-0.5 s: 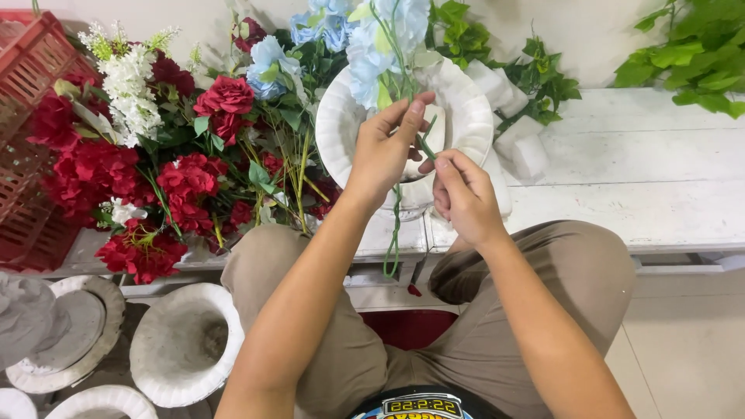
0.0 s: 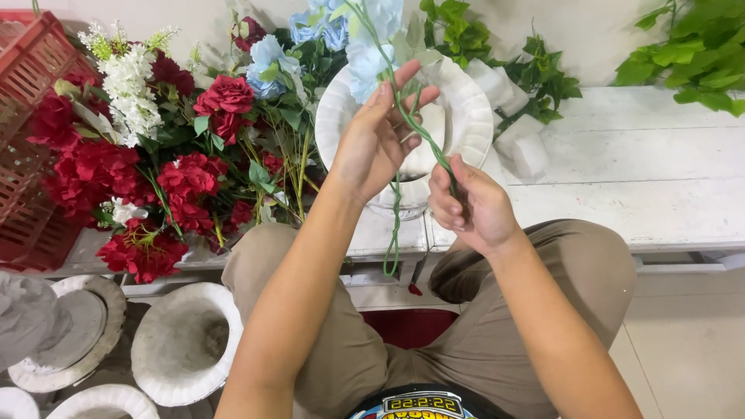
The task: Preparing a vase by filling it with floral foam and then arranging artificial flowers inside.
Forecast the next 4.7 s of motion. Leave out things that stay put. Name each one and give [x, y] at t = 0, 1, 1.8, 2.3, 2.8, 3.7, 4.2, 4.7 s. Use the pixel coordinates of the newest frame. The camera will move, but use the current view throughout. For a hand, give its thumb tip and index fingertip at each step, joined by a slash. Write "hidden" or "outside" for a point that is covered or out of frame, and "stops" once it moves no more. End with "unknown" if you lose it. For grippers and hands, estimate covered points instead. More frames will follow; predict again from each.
light blue artificial flower stem: [382, 52] [401, 54] [367, 73] [359, 68] [363, 69] [340, 53] [362, 40] [317, 63]
left hand: [389, 83]/[415, 66] [404, 104]/[420, 83] [416, 109]/[416, 133] [403, 93]/[422, 112] [383, 91]/[408, 123] [354, 77]/[371, 105] [372, 76]/[391, 107] [376, 85]/[403, 105]
right hand: [453, 157]/[445, 189] [470, 151]/[448, 168] [458, 151]/[437, 172] [468, 145]/[458, 132] [453, 165]/[432, 172] [433, 182]/[456, 221] [416, 188]/[436, 220] [473, 165]/[453, 160]

